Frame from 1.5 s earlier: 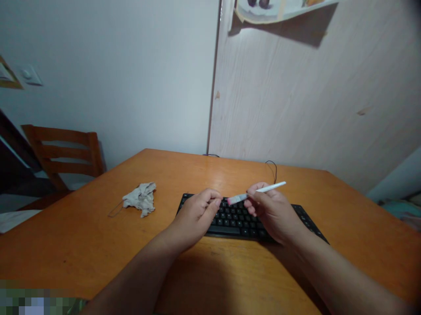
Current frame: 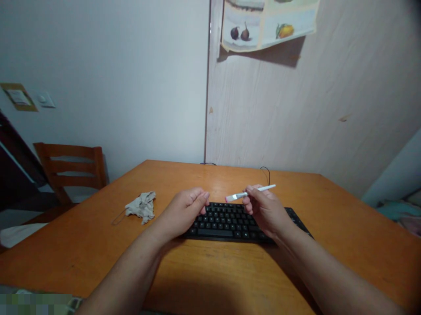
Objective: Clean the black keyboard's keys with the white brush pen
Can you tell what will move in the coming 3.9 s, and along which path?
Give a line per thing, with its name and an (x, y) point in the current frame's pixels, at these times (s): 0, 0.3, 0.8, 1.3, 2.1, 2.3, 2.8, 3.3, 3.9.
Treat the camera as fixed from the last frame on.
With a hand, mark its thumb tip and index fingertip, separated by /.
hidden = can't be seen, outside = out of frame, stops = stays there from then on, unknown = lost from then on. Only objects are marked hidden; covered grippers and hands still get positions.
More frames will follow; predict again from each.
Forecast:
white brush pen: (250, 192) (250, 192) (248, 194) (257, 188) (234, 202) (230, 203) (230, 208) (233, 215) (239, 213)
left hand: (211, 194)/(208, 209) (225, 185)/(226, 189) (233, 204)/(231, 208) (215, 191)/(211, 201) (206, 195)/(204, 202) (204, 197)/(203, 203) stops
right hand: (247, 187)/(247, 194) (248, 187)/(246, 194) (245, 188)/(242, 194) (254, 184)/(255, 188) (230, 201)/(230, 205) (227, 205)/(224, 206) (227, 209)/(228, 214) (229, 215)/(231, 222) (234, 213)/(234, 220)

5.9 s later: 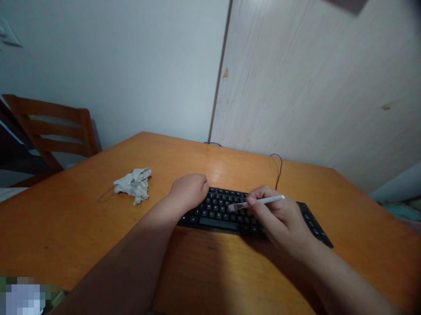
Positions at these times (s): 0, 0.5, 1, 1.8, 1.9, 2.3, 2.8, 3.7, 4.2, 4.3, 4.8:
white brush pen: (255, 203) (250, 197) (253, 204) (257, 205) (254, 206) (260, 208) (265, 190) (261, 204) (267, 203) (265, 198) (256, 204)
left hand: (207, 183)/(205, 188) (207, 184)/(204, 188) (209, 184)/(205, 188) (212, 185)/(208, 190) (212, 185)/(208, 190) (212, 186)/(208, 189) stops
right hand: (249, 200)/(248, 210) (246, 197)/(243, 201) (250, 203)/(250, 211) (253, 202)/(251, 213) (250, 206)/(249, 215) (254, 208)/(253, 218) (259, 188)/(256, 196) (258, 203)/(258, 213) (260, 198)/(260, 210) (258, 194)/(257, 204) (252, 205)/(253, 214)

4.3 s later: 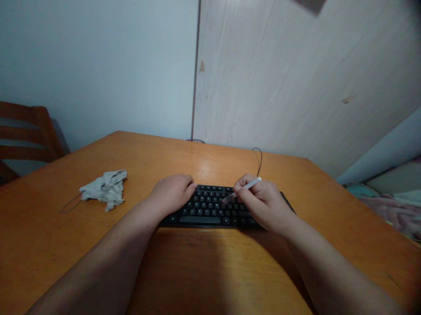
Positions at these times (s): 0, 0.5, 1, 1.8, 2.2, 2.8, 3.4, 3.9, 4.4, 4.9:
white brush pen: (241, 191) (234, 198) (239, 204) (244, 193) (241, 183) (242, 191) (245, 196) (246, 194) (243, 203) (246, 181)
right hand: (235, 188)/(234, 198) (230, 199)/(231, 207) (236, 206)/(237, 215) (237, 190)/(238, 200) (236, 183)/(234, 188) (238, 189)/(238, 199) (241, 195)/(244, 208) (240, 190)/(242, 205) (236, 196)/(241, 209) (242, 180)/(240, 185)

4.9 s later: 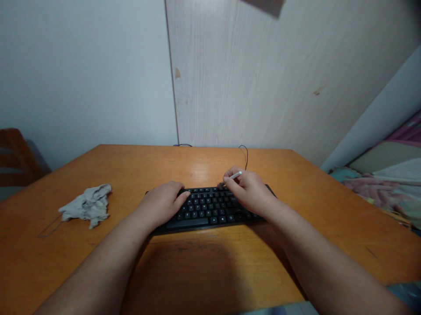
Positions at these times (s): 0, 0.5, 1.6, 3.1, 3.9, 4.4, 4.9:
white brush pen: (230, 179) (229, 186) (229, 192) (235, 187) (237, 181) (233, 178) (235, 186)
right hand: (226, 179)/(225, 184) (226, 186)/(228, 193) (223, 192)/(227, 202) (233, 187)/(236, 196) (233, 179)/(237, 187) (229, 177)/(229, 184) (231, 184)/(234, 194)

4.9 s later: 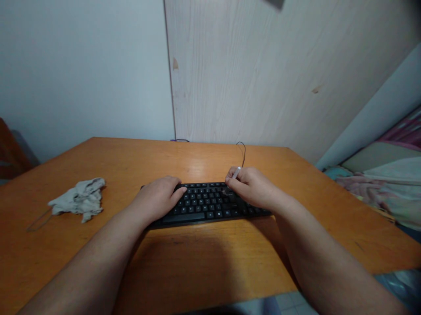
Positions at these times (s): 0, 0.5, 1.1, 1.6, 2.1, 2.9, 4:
white brush pen: (232, 181) (235, 184) (240, 184) (241, 179) (241, 170) (244, 174) (248, 183)
left hand: (187, 189)/(182, 190) (187, 189)/(182, 190) (187, 189)/(182, 190) (187, 189)/(182, 191) (189, 188)/(182, 191) (190, 187)/(183, 188) (224, 226)/(215, 175)
right hand: (227, 180)/(230, 189) (228, 181)/(235, 196) (234, 181)/(239, 193) (235, 177)/(239, 185) (236, 172)/(238, 176) (237, 176)/(240, 182) (243, 186)/(244, 187)

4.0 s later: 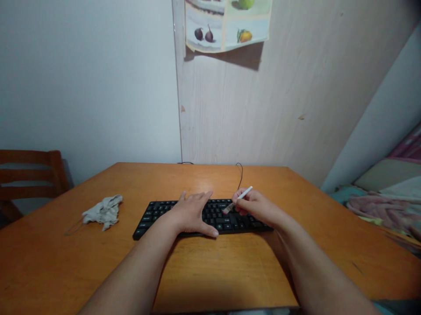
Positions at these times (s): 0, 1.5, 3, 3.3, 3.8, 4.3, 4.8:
white brush pen: (237, 199) (246, 203) (252, 204) (250, 206) (250, 208) (251, 207) (252, 199)
right hand: (233, 202)/(235, 204) (242, 204)/(242, 208) (245, 205)/(248, 213) (245, 206)/(248, 214) (247, 212)/(248, 218) (245, 208)/(247, 217) (247, 201)/(248, 207)

